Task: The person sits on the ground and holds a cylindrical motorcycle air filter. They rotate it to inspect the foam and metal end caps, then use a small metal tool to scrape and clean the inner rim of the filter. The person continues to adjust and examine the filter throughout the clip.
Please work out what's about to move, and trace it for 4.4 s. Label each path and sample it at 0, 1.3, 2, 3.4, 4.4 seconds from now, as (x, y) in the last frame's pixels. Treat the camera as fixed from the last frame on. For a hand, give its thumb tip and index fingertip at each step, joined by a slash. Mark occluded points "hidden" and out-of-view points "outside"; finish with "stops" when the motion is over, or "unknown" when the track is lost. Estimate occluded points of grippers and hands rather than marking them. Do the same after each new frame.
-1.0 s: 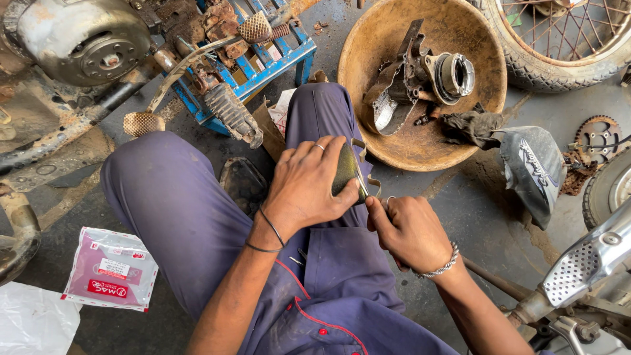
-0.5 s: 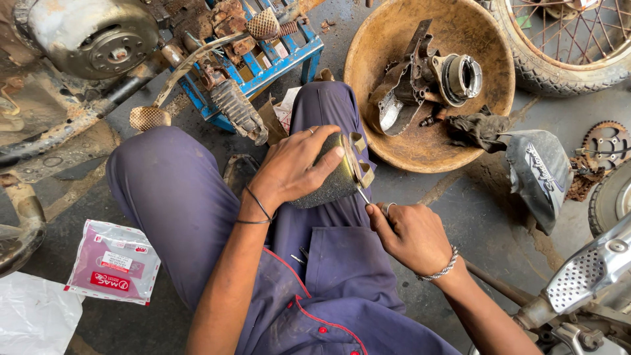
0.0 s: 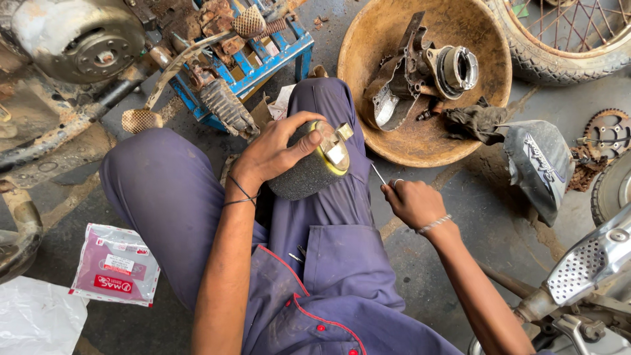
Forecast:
cylindrical foam air filter: (308, 163) (225, 143) (226, 163) hidden hidden
small red-handled screwdriver: (383, 180) (371, 217) hidden hidden hidden
left hand: (331, 133)/(329, 118) (139, 110)/(204, 81) (136, 132)/(183, 115) unknown
right hand: (376, 183)/(390, 198) (366, 154)/(367, 136) (331, 135)/(331, 139) (525, 124)/(534, 113) unknown

